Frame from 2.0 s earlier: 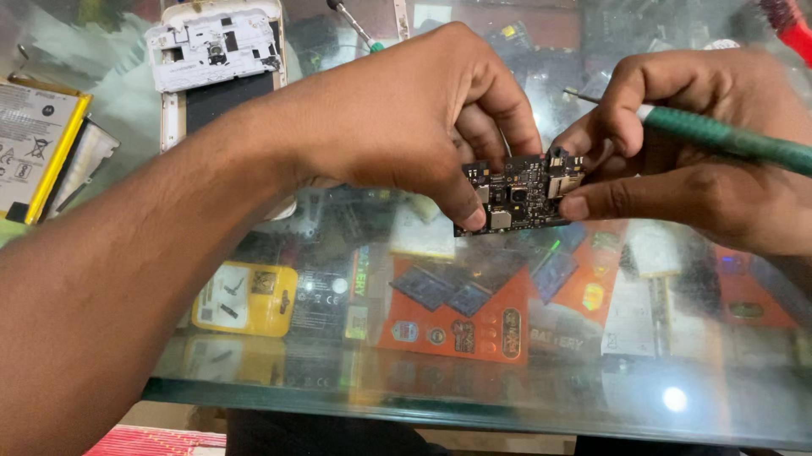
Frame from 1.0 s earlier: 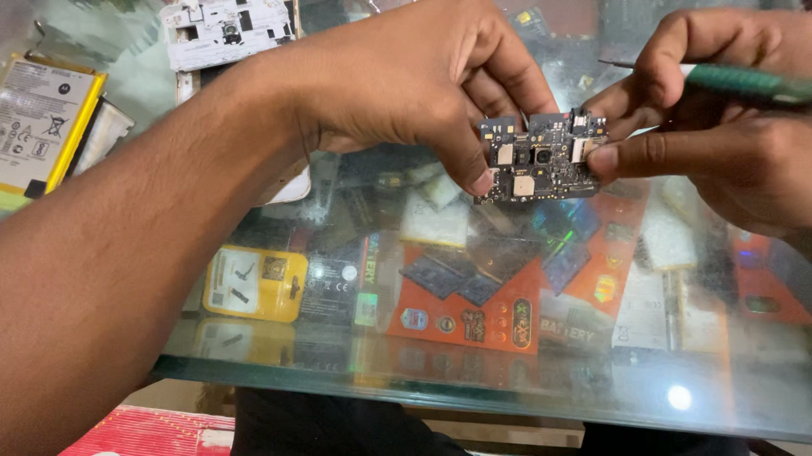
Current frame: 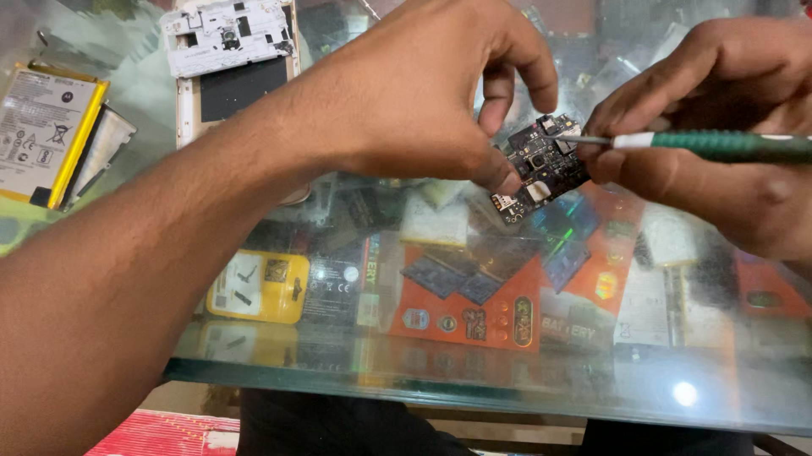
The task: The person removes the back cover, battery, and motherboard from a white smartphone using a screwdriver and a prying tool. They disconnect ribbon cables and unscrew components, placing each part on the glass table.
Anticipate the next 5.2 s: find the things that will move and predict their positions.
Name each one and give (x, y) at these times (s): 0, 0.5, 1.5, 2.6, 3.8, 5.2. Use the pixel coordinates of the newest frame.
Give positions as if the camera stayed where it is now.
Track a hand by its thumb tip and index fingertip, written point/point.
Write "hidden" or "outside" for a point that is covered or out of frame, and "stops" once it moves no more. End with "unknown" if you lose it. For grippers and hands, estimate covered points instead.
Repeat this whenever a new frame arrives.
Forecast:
green-handled screwdriver with black cap: (710, 144) (702, 178) (680, 300) (689, 269) (750, 126) (784, 101)
small camera module with copper flex connector: (537, 161) (537, 161) (540, 158) (536, 153) (568, 116) (576, 133)
left hand: (504, 186)/(528, 106) (487, 195)/(556, 130) (485, 177)/(541, 119) (486, 159)/(547, 113) (554, 135)/(556, 106) (567, 136)/(575, 110)
right hand: (614, 150)/(637, 129) (587, 191)/(600, 182) (581, 248)/(575, 212) (589, 230)/(589, 192) (595, 117)/(676, 104) (612, 127)/(680, 93)

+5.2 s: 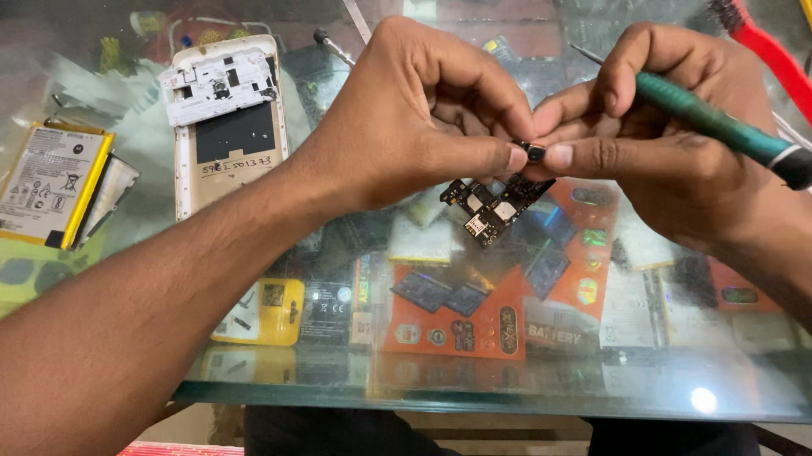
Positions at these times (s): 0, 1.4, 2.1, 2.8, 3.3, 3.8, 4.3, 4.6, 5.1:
green-handled screwdriver with black cap: (704, 118) (690, 133) (702, 116) (705, 116) (721, 134) (673, 140) (710, 115) (665, 146) (636, 180)
small camera module with copper flex connector: (533, 153) (525, 150) (533, 147) (532, 150) (539, 149) (531, 141) (533, 116) (530, 114) (511, 71)
left hand: (524, 157)/(528, 134) (516, 152)/(508, 123) (513, 144)/(515, 116) (522, 127)/(527, 133) (534, 124)/(534, 132) (512, 131)/(519, 110) (514, 106)/(540, 100) (502, 99)/(522, 102) (486, 58)/(508, 65)
right hand: (565, 146)/(618, 115) (553, 156)/(606, 123) (573, 144)/(621, 110) (571, 145)/(630, 115) (566, 154)/(643, 132) (555, 142)/(630, 116) (577, 102)/(637, 83) (550, 143)/(606, 126) (561, 200)/(599, 171)

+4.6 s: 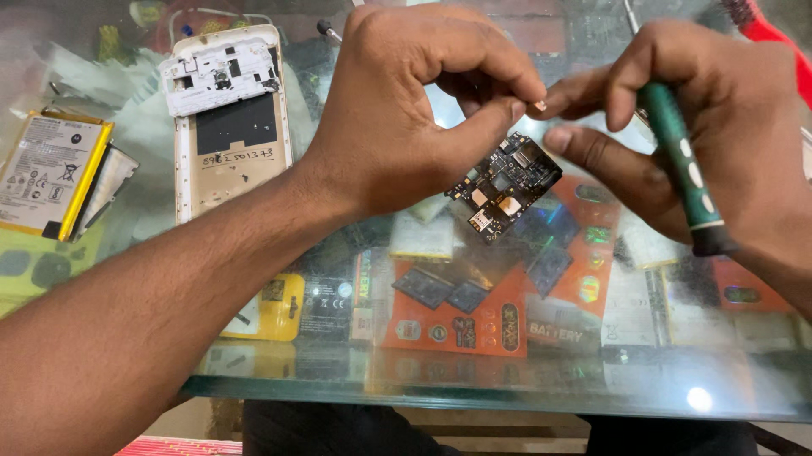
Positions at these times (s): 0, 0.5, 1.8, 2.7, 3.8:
black phone motherboard: (504, 186) (513, 196) (509, 206) (509, 206) (526, 198)
green-handled screwdriver with black cap: (674, 142) (643, 176) (668, 154) (653, 146) (687, 122)
small camera module with copper flex connector: (537, 108) (518, 63) hidden (45, 170) (244, 185)
left hand: (508, 92)/(530, 95) (494, 49)/(516, 57) unknown
right hand: (556, 139)/(614, 121) (566, 197)/(606, 166) (589, 138)/(596, 146) (570, 142)/(582, 139) (584, 108)/(595, 100)

